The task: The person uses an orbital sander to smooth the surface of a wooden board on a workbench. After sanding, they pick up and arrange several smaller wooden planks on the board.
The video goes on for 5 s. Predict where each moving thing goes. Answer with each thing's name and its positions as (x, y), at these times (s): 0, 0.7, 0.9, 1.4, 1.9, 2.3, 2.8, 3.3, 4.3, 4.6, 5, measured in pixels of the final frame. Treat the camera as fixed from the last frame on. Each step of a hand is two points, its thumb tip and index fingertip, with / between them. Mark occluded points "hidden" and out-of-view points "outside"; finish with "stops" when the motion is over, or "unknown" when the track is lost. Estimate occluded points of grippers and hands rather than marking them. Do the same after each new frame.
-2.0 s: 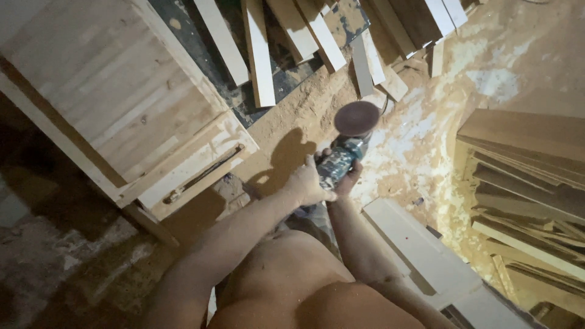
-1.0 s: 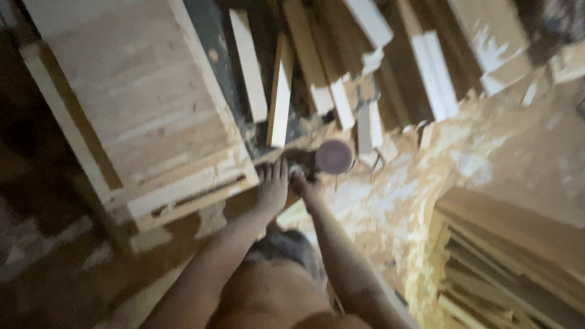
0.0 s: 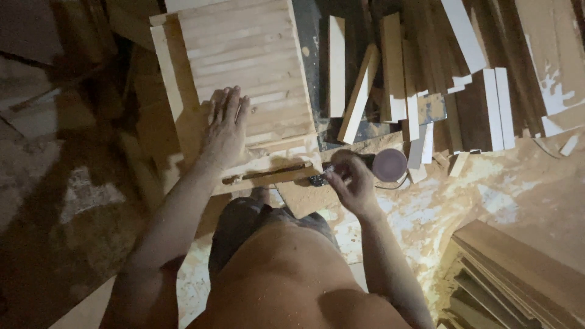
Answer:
bundle of sanded wooden slats: (253, 110) (250, 108) (247, 104) (242, 100) (273, 42) outside outside outside outside outside outside
left hand: (256, 150)/(249, 100) (261, 148)/(247, 94) (261, 147)/(247, 94) (245, 148)/(244, 81) (293, 97)/(261, 28) outside (274, 54)/(230, 30) (279, 56)/(229, 32) (281, 51)/(232, 31) (274, 44)/(232, 30) (282, 47)/(233, 27)
right hand: (325, 176)/(335, 164) (282, 95)/(308, 90) (286, 86)/(302, 85) (286, 80)/(295, 71) (275, 129)/(286, 37) outside outside outside outside outside outside

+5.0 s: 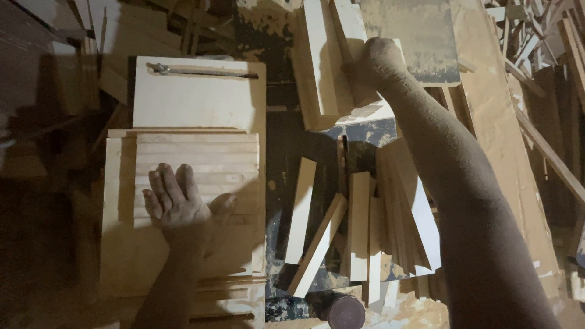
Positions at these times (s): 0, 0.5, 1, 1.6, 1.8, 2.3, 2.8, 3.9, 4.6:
bundle of sanded wooden slats: (355, 48) (347, 45) (339, 50) (333, 76) stops
left hand: (234, 197)/(185, 167) (233, 197)/(185, 168) (217, 193)/(183, 168) (184, 185)/(184, 169) (231, 196)/(183, 167) (230, 198)/(182, 169) (209, 196)/(183, 154) (177, 226)/(171, 166) (162, 236)/(170, 168)
right hand: (342, 64)/(370, 60) (337, 56)/(367, 61) (303, 80)/(347, 22) (347, 36)/(370, 36) (364, 67)/(373, 82) (378, 55)/(391, 70) (266, 245)/(275, 215) (229, 241)/(238, 162) (224, 247)/(227, 172)

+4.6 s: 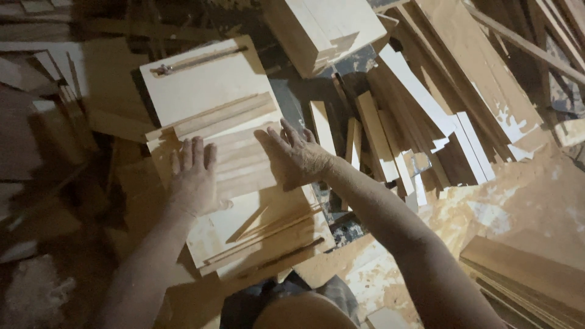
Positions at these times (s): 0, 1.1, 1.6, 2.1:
bundle of sanded wooden slats: (242, 163) (250, 165) (307, 137) (416, 11)
left hand: (227, 205)/(211, 147) (240, 206)/(241, 140) (316, 168)/(280, 116) outside
right hand: (281, 193)/(260, 130) (279, 195)/(267, 133) (317, 181)/(288, 143) (420, 31)/(397, 35)

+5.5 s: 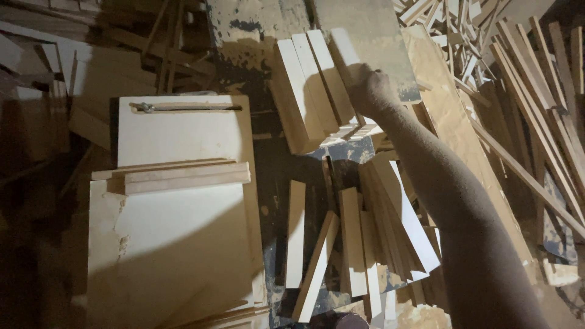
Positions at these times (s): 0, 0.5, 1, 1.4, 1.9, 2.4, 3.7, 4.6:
bundle of sanded wooden slats: (347, 75) (342, 78) (339, 87) (339, 87) (339, 87) (339, 87) (339, 87) hidden
thin bundle of sanded wooden slats: (187, 178) (187, 178) (187, 178) (182, 179) (238, 174) (363, 94) (359, 89) hidden
right hand: (352, 84)/(362, 76) (344, 91)/(349, 76) (361, 89)/(369, 80) (357, 106)/(362, 77) (285, 263)/(300, 203) (355, 146)/(371, 148) (363, 99)/(368, 102) (471, 297)/(458, 275)

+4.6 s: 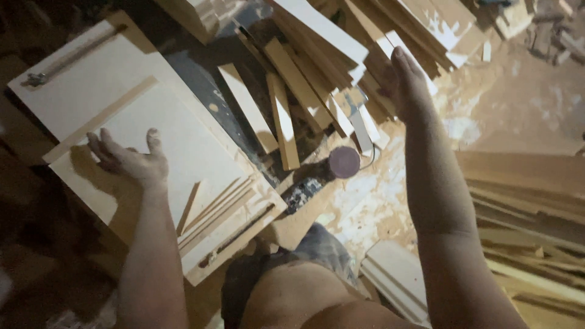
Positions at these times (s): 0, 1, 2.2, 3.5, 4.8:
bundle of rough wooden slats: (391, 50) (390, 71) (442, 140) outside (73, 240)
bunch of thin wooden sticks: (208, 208) (208, 208) (208, 208) (207, 221) (219, 210)
left hand: (152, 129)/(104, 130) (358, 239)/(340, 220) (464, 164)/(411, 128) outside/(170, 326) (61, 229)/(73, 210)
right hand: (396, 50)/(391, 49) (415, 100)/(407, 106) (483, 166)/(447, 152) (213, 219)/(210, 212) (228, 206)/(235, 198)

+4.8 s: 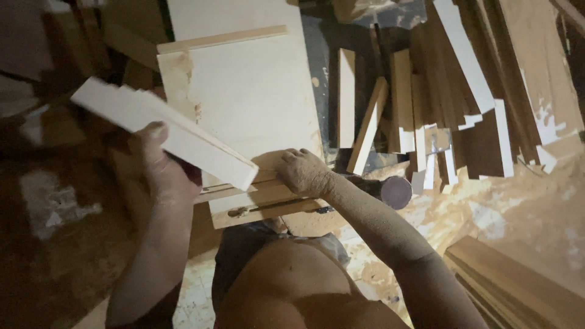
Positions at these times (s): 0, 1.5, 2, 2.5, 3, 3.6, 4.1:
bundle of rough wooden slats: (166, 133) (235, 114) (260, 91) (254, 63) (251, 62) (240, 61) (240, 61)
bunch of thin wooden sticks: (265, 175) (361, 106) stops
bundle of rough wooden slats: (498, 139) (498, 139) (498, 139) (498, 139) (498, 139) (498, 139) (485, 141)
left hand: (168, 118)/(171, 106) (267, 151)/(216, 128) (253, 126)/(243, 70) (257, 102)/(234, 38) (252, 99)/(231, 42) (283, 164)/(288, 134) (494, 184)/(467, 166)
right hand: (278, 176)/(286, 172) (273, 166)/(264, 100) (295, 126)/(277, 66) (302, 116)/(329, 79) (451, 203)/(471, 203) (513, 178)/(492, 183) (482, 172)/(478, 170)

